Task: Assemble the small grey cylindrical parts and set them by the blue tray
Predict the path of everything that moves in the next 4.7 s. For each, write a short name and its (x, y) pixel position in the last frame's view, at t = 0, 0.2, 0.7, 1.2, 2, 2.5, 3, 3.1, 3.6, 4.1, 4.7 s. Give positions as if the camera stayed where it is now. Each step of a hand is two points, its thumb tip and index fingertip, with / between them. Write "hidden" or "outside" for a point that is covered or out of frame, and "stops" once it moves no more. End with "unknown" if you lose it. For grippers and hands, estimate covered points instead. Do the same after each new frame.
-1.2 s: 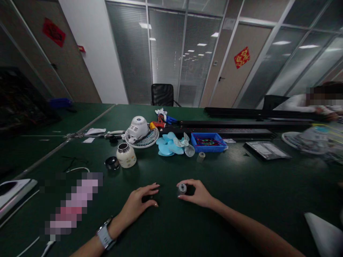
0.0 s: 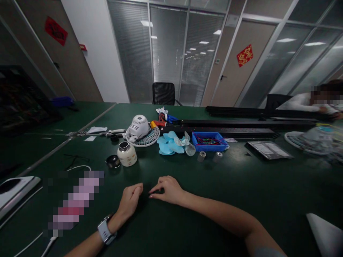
small grey metal cylinder: (202, 156) (202, 156) (202, 156) (202, 156) (201, 162) (176, 188) (176, 189) (176, 189) (202, 155) stops
tiny metal ring: (150, 196) (170, 178) (218, 153) (219, 153) hidden hidden hidden hidden hidden hidden hidden
tiny metal ring: hidden hidden hidden hidden hidden hidden hidden hidden (155, 196) (151, 198) (202, 152)
left hand: (140, 186)/(138, 196) (141, 186)/(138, 197) (143, 188)/(138, 198) (143, 188)/(139, 198) (145, 188)/(144, 200) (177, 190)/(177, 182) (155, 199)/(153, 183) (156, 200)/(155, 183) (149, 190)/(153, 188) (142, 186)/(146, 192) (144, 186)/(147, 192)
right hand: (150, 199)/(148, 192) (172, 179)/(170, 176) (219, 152)/(218, 153) (221, 153)/(219, 152) (197, 166)/(197, 156) (173, 198)/(169, 186) (172, 200)/(170, 185) (174, 199)/(172, 185) (199, 157)/(204, 147) (152, 203)/(151, 197) (203, 150)/(202, 151)

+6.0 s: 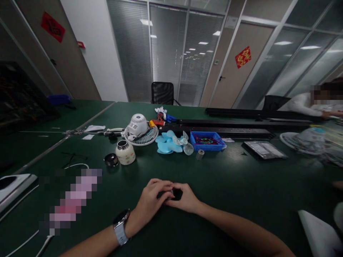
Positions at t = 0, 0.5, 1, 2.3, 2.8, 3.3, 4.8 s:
small grey metal cylinder: (192, 178) (170, 192) (215, 156) stops
small grey metal cylinder: (200, 154) (200, 154) (200, 154) (200, 154) (199, 154) (184, 178) (200, 155)
left hand: (171, 193)/(174, 188) (153, 196)/(153, 181) (149, 187)/(152, 194) (145, 183)/(145, 194) (146, 184)/(146, 194) (159, 192)/(164, 186) (146, 186)/(152, 180)
right hand: (166, 204)/(165, 194) (169, 203)/(165, 188) (212, 157)/(214, 151) (218, 151)/(217, 151) (199, 158)/(202, 147) (182, 185)/(183, 165) (197, 156)/(203, 149)

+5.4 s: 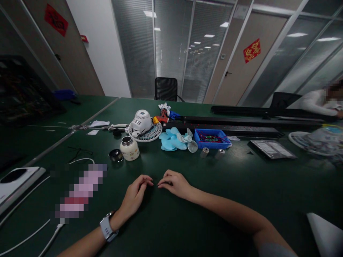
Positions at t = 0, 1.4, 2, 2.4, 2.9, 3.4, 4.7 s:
small grey metal cylinder: (220, 153) (220, 153) (173, 183) (174, 183) (182, 182) (216, 152) (217, 151)
tiny metal ring: hidden hidden hidden hidden hidden (157, 189) (219, 148)
left hand: (147, 182)/(151, 181) (148, 183)/(153, 184) (170, 188)/(171, 179) (170, 182)/(168, 176) (158, 191)/(157, 175) (153, 182)/(156, 178) (147, 185)/(143, 197)
right hand: (160, 187)/(158, 185) (216, 157)/(218, 150) (169, 192)/(168, 179) (169, 193)/(168, 181) (179, 191)/(177, 179) (213, 153)/(214, 150) (221, 146)/(221, 147)

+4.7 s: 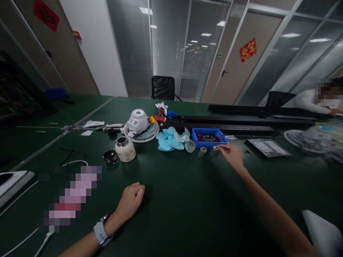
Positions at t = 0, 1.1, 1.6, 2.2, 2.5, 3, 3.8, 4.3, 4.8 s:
small grey metal cylinder: (202, 152) (202, 157) (170, 187) (170, 186) (178, 177) (201, 150) stops
tiny metal ring: hidden hidden hidden hidden hidden (152, 189) (195, 147) (202, 146) (202, 146)
left hand: (143, 186)/(139, 199) (144, 187)/(140, 202) (168, 189)/(170, 180) (152, 190)/(150, 175) (150, 188)/(150, 173) (146, 182)/(150, 178) (143, 179)/(147, 181) stops
right hand: (219, 145)/(219, 146) (199, 160)/(200, 155) (167, 195)/(170, 186) (167, 196)/(170, 185) (175, 184)/(179, 176) (197, 154)/(206, 145) (196, 149)/(195, 148) (204, 146)/(203, 146) (203, 146)/(202, 145)

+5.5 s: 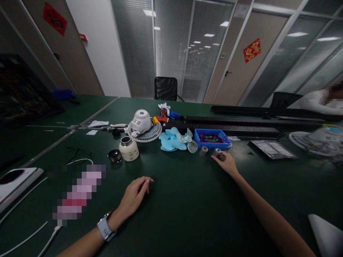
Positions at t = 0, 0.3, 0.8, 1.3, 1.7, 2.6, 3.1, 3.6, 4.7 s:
small grey metal cylinder: (216, 153) (198, 175) (172, 189) (174, 187) (212, 154) (214, 151) stops
small grey metal cylinder: (204, 151) (204, 151) (204, 151) (204, 151) (204, 151) (204, 151) (204, 151) (204, 151) (196, 162)
tiny metal ring: hidden hidden hidden hidden (154, 193) (151, 193) (214, 146) (215, 146) hidden
left hand: (149, 181)/(153, 182) (165, 196)/(170, 184) (172, 187)/(171, 171) (155, 195)/(154, 176) (145, 182)/(146, 193) (146, 183)/(146, 191) (148, 183)/(145, 194) (148, 184)/(145, 194) (150, 185)/(150, 192)
right hand: (213, 156)/(217, 156) (197, 181)/(196, 173) (168, 198)/(172, 188) (172, 196)/(173, 186) (208, 157)/(211, 157) (151, 196)/(150, 191) (215, 143)/(216, 145) (217, 144)/(217, 145) (194, 165)/(196, 152)

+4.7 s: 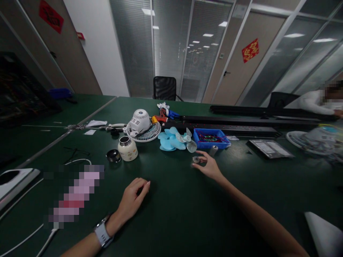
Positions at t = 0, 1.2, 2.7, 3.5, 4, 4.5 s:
small grey metal cylinder: (213, 151) (213, 151) hidden (215, 150) (178, 181) (169, 187)
small grey metal cylinder: (196, 161) (175, 182) (201, 149) stops
left hand: (149, 184)/(149, 191) (152, 188)/(152, 178) (142, 183)/(147, 189) (144, 184)/(148, 189) (163, 192)/(164, 181) (168, 186)/(165, 178)
right hand: (193, 165)/(195, 151) (172, 189)/(177, 183) (204, 144)/(203, 143) (210, 150)/(215, 146) (176, 188)/(176, 176) (166, 195)/(168, 185)

